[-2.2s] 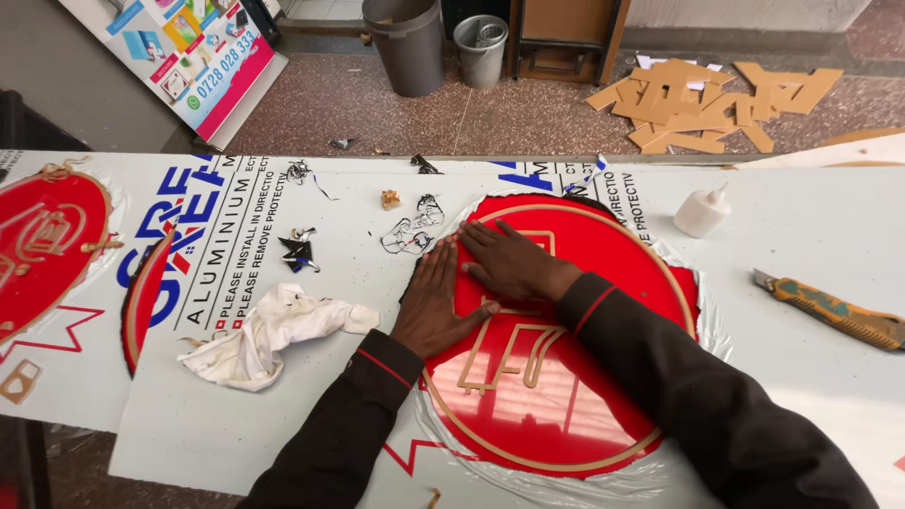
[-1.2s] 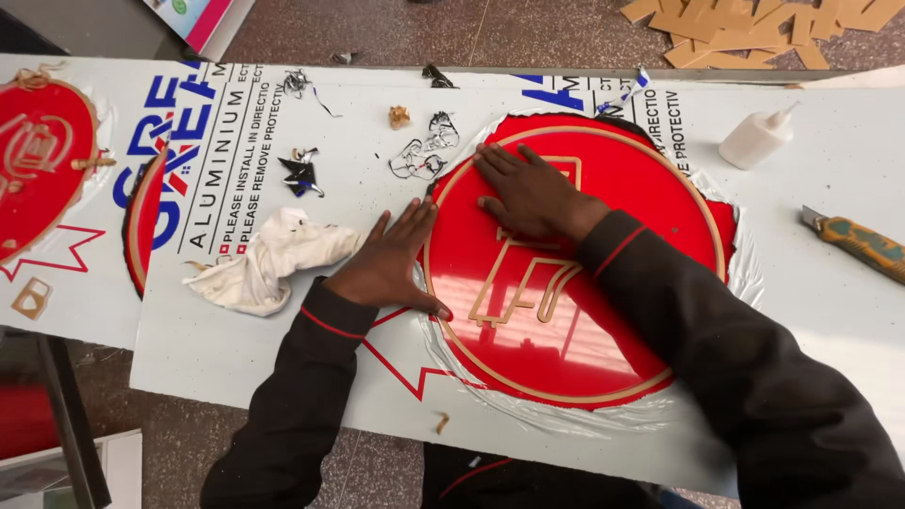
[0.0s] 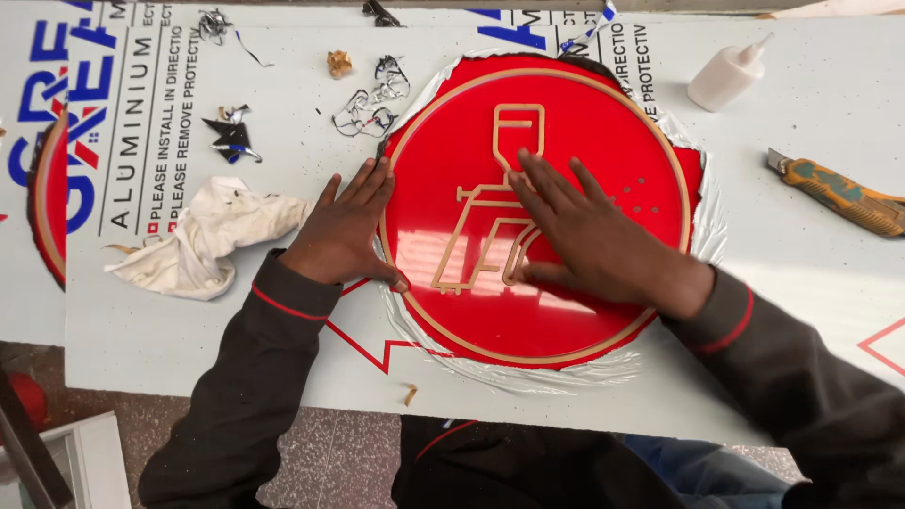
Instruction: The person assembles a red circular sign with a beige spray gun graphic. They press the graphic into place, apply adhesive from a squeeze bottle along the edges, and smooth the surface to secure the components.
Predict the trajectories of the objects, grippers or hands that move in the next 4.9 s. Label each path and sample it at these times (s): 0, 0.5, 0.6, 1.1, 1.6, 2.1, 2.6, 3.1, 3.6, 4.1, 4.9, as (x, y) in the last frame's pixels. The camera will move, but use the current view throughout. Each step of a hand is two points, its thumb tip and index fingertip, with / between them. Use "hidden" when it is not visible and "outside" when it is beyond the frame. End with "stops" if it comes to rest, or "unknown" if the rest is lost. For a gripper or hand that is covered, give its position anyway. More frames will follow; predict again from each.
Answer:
left hand: (407, 290)/(394, 179) (415, 291)/(397, 178) (415, 291)/(398, 178) (412, 294)/(397, 180) (406, 291)/(396, 180) (407, 289)/(399, 178) (408, 287)/(399, 178) (431, 303)/(409, 225) (480, 351)/(478, 350) (481, 345)/(481, 327) (518, 326)/(501, 286)
right hand: (510, 282)/(504, 182) (488, 364)/(510, 344) (491, 359)/(514, 341) (496, 356)/(514, 347) (496, 357)/(508, 349) (500, 357)/(510, 346) (501, 358)/(510, 345) (501, 356)/(511, 345) (497, 354)/(507, 342) (497, 353)/(512, 341) (702, 180)/(700, 176)

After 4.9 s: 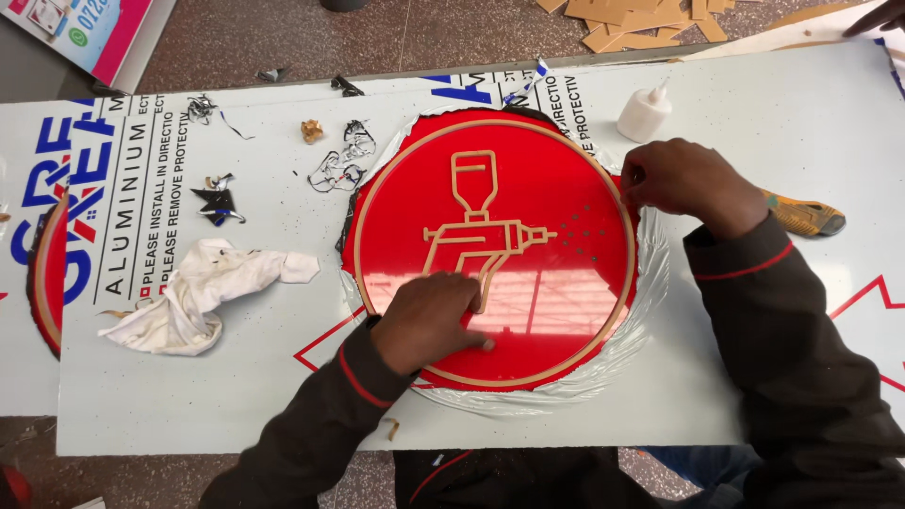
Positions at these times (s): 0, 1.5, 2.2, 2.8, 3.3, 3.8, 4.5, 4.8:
left hand: (489, 352)/(470, 316) (641, 243)/(618, 173) (639, 254)/(610, 167) (640, 279)/(611, 167) (638, 281)/(611, 168) (634, 278)/(613, 167) (634, 278)/(615, 170) (627, 268)/(612, 167)
right hand: (635, 204)/(634, 200) (630, 207)/(623, 202) (634, 208)/(625, 205) (630, 203)/(628, 183) (642, 211)/(619, 204) (641, 216)/(614, 188) (642, 226)/(614, 193) (612, 243)/(617, 193)

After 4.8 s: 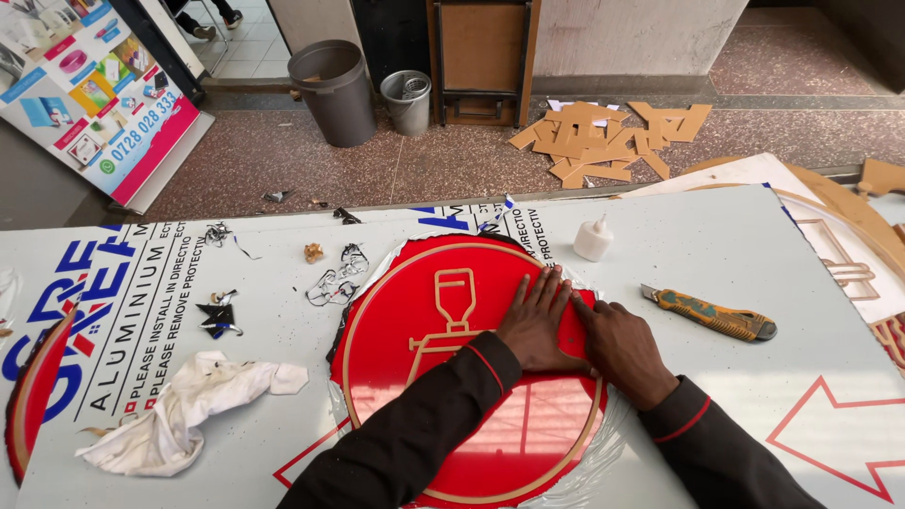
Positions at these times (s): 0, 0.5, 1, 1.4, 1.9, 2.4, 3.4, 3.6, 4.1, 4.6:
left hand: (593, 372)/(570, 282) (567, 332)/(533, 254) (561, 325)/(533, 252) (556, 322)/(531, 255) (520, 300)/(476, 243) (520, 290)/(477, 245) (521, 295)/(472, 243) stops
right hand: (578, 349)/(577, 304) (596, 328)/(576, 305) (554, 295)/(541, 266) (541, 281)/(531, 267) (538, 285)/(529, 268) (539, 287)/(531, 267) (525, 292)/(528, 264) (526, 292)/(529, 263) (542, 296)/(525, 265) (537, 292)/(527, 265)

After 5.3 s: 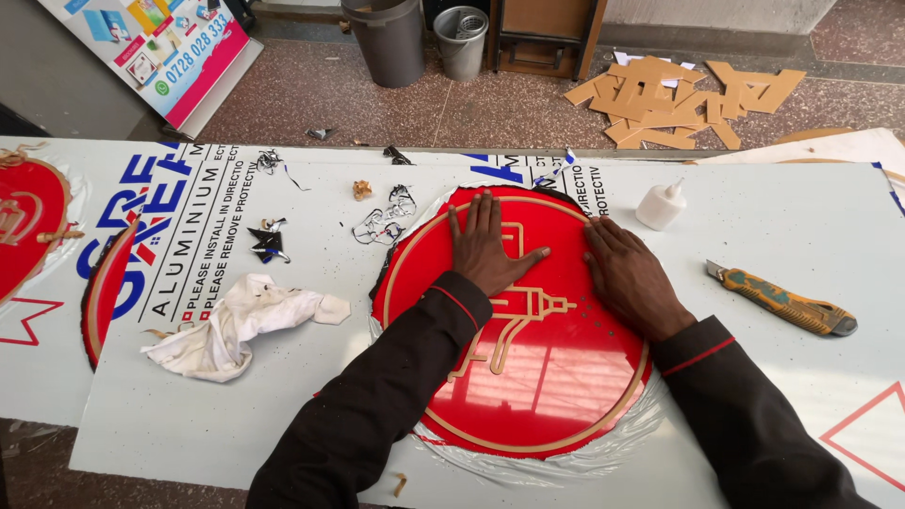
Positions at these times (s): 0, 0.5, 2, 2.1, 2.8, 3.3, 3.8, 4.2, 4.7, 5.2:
right hand: (585, 256)/(583, 227) (582, 257)/(585, 231) (569, 264)/(585, 231) (568, 265)/(585, 232) (568, 262)/(584, 230) (572, 256)/(584, 230) stops

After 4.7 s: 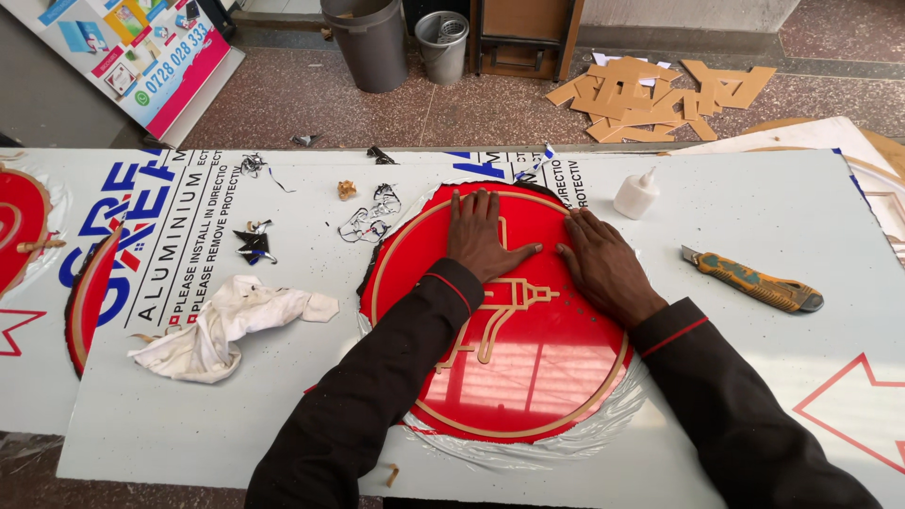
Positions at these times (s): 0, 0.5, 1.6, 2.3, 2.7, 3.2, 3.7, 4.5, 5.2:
small brown spray bottle with cream nozzle: hidden hidden (841, 370) (841, 370) (841, 370) (841, 370) (841, 370) (734, 271) (650, 223)
left hand: (543, 247)/(498, 193) (538, 248)/(496, 196) (538, 247)/(496, 196) (556, 250)/(523, 188) (540, 257)/(505, 199) (543, 258)/(509, 200) (591, 273)/(568, 217) (605, 268)/(576, 210) (630, 301)/(589, 215)
right hand: (556, 243)/(566, 219) (557, 244)/(565, 219) (554, 247)/(564, 221) (556, 250)/(566, 223) (554, 255)/(567, 222) (564, 310)/(597, 258) (608, 309)/(628, 260) (697, 293)/(706, 269) (624, 215)/(641, 237)

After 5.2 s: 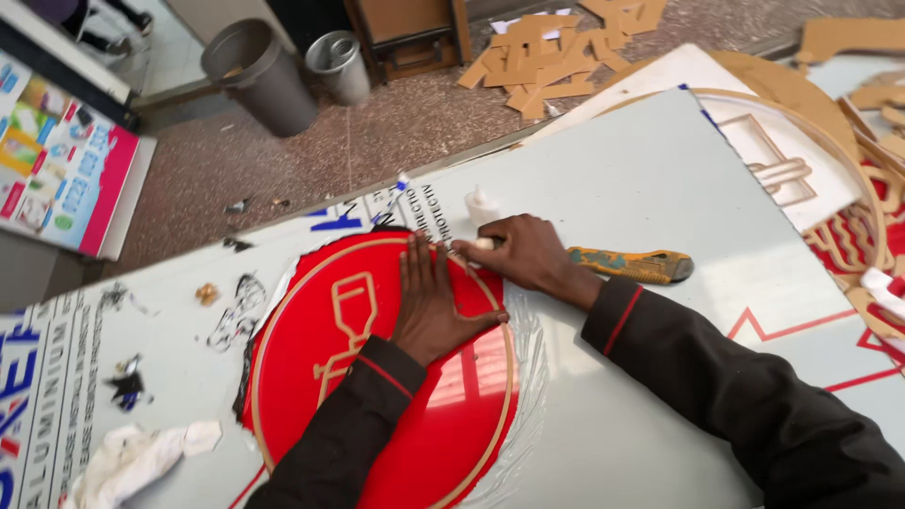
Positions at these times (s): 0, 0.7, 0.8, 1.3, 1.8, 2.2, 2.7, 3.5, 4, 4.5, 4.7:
small brown spray bottle with cream nozzle: (489, 245) (498, 257) (503, 256) (495, 269) (509, 265) (511, 268) (522, 325) (519, 382) (511, 408) (509, 431) (487, 456)
left hand: (506, 324)/(443, 246) (504, 323)/(434, 245) (505, 322)/(438, 243) (504, 319)/(438, 242) (502, 311)/(439, 240) (505, 311)/(438, 241) (506, 309)/(439, 245) (485, 295)/(426, 247) outside/(434, 502) outside outside
right hand: (460, 245)/(492, 257) (473, 261)/(497, 267) (479, 258)/(502, 264) (470, 275)/(500, 280) (483, 268)/(509, 275) (481, 262)/(514, 282) (493, 323)/(524, 332) (485, 374)/(516, 402) (478, 404)/(504, 417) (484, 422)/(505, 451) (463, 454)/(479, 461)

